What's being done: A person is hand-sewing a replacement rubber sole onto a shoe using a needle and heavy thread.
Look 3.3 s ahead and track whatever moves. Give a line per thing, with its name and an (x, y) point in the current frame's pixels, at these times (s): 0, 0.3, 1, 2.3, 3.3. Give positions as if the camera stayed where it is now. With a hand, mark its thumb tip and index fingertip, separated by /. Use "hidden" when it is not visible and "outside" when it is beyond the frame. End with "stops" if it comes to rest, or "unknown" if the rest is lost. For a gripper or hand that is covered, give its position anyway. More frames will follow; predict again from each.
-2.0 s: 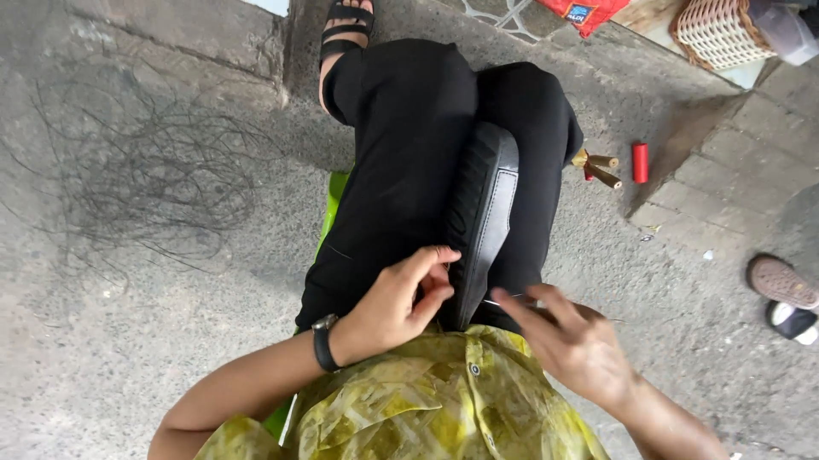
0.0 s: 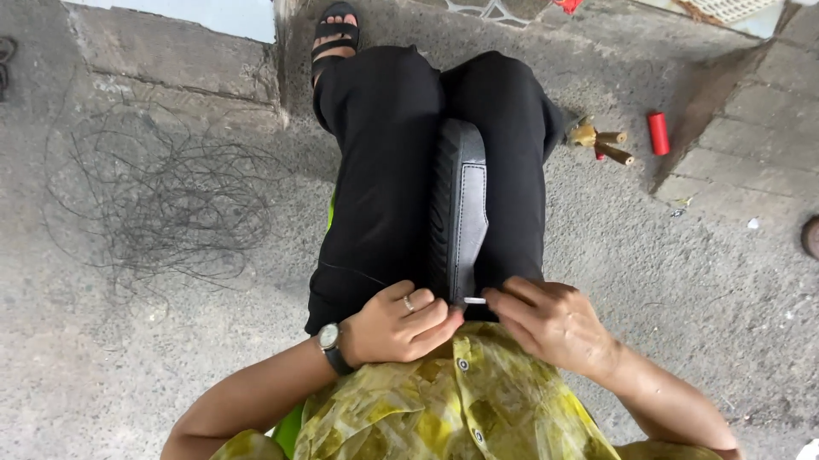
wooden-handled stitching awl needle: (484, 300) (485, 297) (487, 288) (473, 284) (696, 271)
heavy black sewing thread: (377, 280) (480, 304) (417, 214) (499, 223) (578, 275)
left hand: (456, 315)/(454, 315) (455, 320)/(435, 290) (393, 163)/(396, 192) (435, 293)/(441, 287) (467, 319)/(450, 281)

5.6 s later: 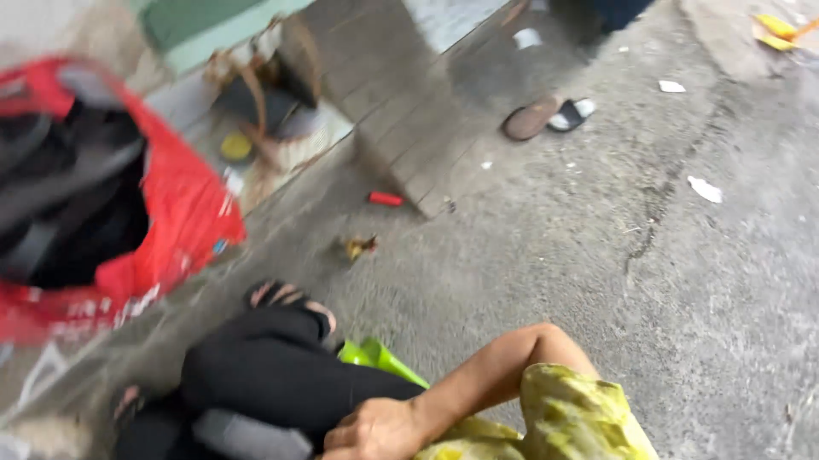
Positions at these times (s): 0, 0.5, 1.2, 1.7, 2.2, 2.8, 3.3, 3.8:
black rubber-soled sandal: (253, 438) (252, 407) (280, 403) (267, 431) (259, 436) (270, 424) (265, 430) (257, 437)
wooden-handled stitching awl needle: hidden hidden (337, 428) (323, 446) (306, 446) (307, 451) (302, 454) outside
heavy black sewing thread: hidden hidden hidden outside (250, 457) (264, 453) outside outside
right hand: (340, 458)/(326, 458) outside (347, 450)/(308, 405) (316, 444)/(298, 457) (328, 431)/(292, 448) (322, 446)/(308, 448) (323, 456)/(289, 454) outside

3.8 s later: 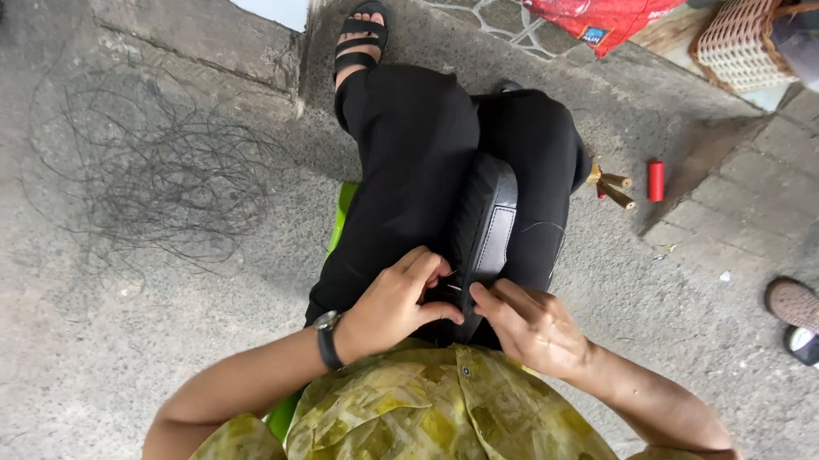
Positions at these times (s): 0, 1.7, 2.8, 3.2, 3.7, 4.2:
wooden-handled stitching awl needle: (476, 293) (525, 319) (505, 291) (491, 286) (493, 290) (503, 295)
heavy black sewing thread: (454, 275) hidden (476, 261) (480, 263) (468, 277) (459, 273)
left hand: (462, 320)/(447, 273) (479, 337)/(446, 291) (470, 313)/(484, 228) (478, 311)/(487, 233) (465, 307)/(457, 288) (458, 302)/(458, 276)
right hand: (485, 308)/(466, 284) (518, 333)/(524, 303) (535, 301)/(501, 285) (505, 296)/(495, 282) (500, 310)/(497, 284) (529, 306)/(500, 285)

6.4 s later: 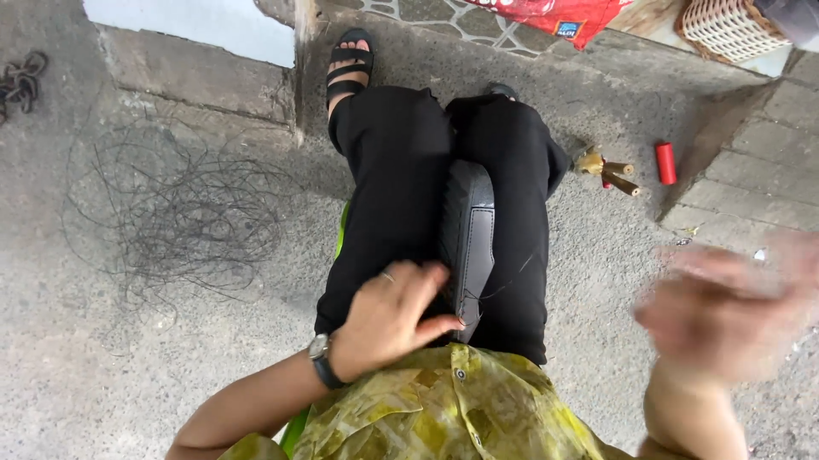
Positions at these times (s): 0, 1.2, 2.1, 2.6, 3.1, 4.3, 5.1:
wooden-handled stitching awl needle: hidden (492, 283) (482, 287) (556, 318) hidden (492, 278) (475, 273)
heavy black sewing thread: (509, 281) (457, 247) (456, 276) (516, 281) hidden (458, 246) (448, 261)
left hand: (465, 331)/(441, 289) (462, 302)/(458, 217) (450, 318)/(452, 313) (471, 302)/(492, 280) (472, 326)/(452, 288) (464, 307)/(462, 212) (446, 280)/(441, 268)
right hand: (702, 322)/(692, 273) (517, 292)/(482, 276) (486, 303)/(489, 283) (554, 309)/(520, 291) (636, 316)/(640, 268) (526, 290)/(486, 269) (479, 296)/(482, 271)

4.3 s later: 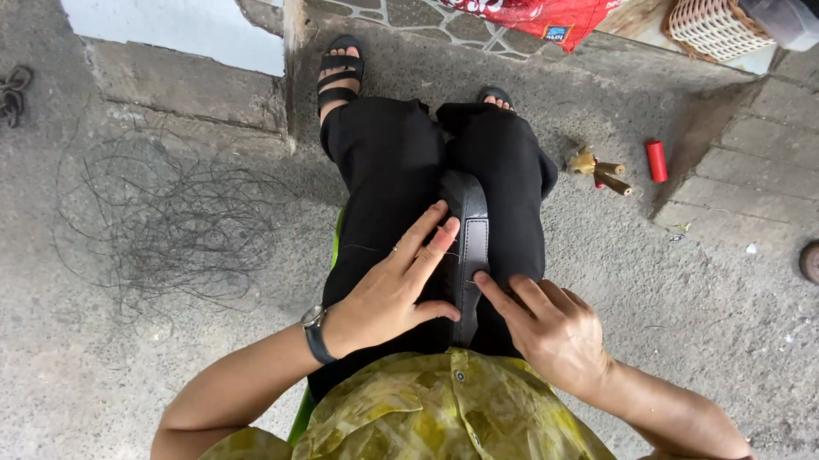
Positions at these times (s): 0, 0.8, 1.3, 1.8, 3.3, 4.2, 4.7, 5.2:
wooden-handled stitching awl needle: (486, 285) (469, 281) (499, 307) (516, 295) (475, 285) (508, 298) (487, 289) (470, 284)
heavy black sewing thread: (452, 256) (442, 270) (376, 282) hidden (448, 270) (362, 282) (353, 284) (344, 284)
left hand: (460, 315)/(454, 222) (441, 289)/(436, 277) (464, 316)/(468, 314) (458, 325)/(423, 282) (467, 328)/(460, 224) (444, 297)/(436, 276) (447, 303)/(437, 279) (440, 288)/(418, 267)
right hand: (520, 295)/(480, 277) (474, 304)/(476, 279) (515, 325)/(500, 305) (506, 324)/(509, 269) (484, 301)/(476, 281) (526, 307)/(497, 286) (520, 296)/(482, 281) (472, 307)/(473, 282)

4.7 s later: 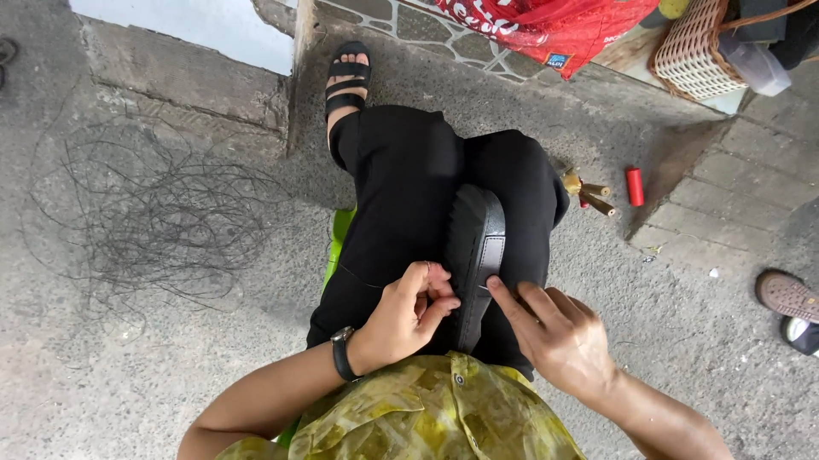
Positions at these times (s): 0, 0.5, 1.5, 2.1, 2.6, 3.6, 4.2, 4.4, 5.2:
wooden-handled stitching awl needle: (496, 291) (481, 286) hidden (509, 302) (499, 284) (493, 278) (502, 316) (663, 297) (508, 281)
heavy black sewing thread: (362, 281) (356, 280) (527, 301) (456, 237) (463, 256) (466, 268) (381, 271) (528, 266) (449, 222)
left hand: (454, 304)/(446, 280) (451, 289)/(432, 266) (468, 331)/(438, 287) (437, 146)/(432, 198) (469, 313)/(473, 223) (465, 291)/(453, 281) (483, 319)/(477, 315) (479, 325)/(466, 292) (434, 144)/(425, 132)
right hand: (527, 300)/(493, 283) (480, 309)/(485, 283) (579, 311)/(584, 293) (497, 311)/(499, 284) (525, 295)/(489, 279) (501, 300)/(493, 275) (529, 322)/(516, 309) (641, 308)/(654, 294) (518, 293)/(501, 265)

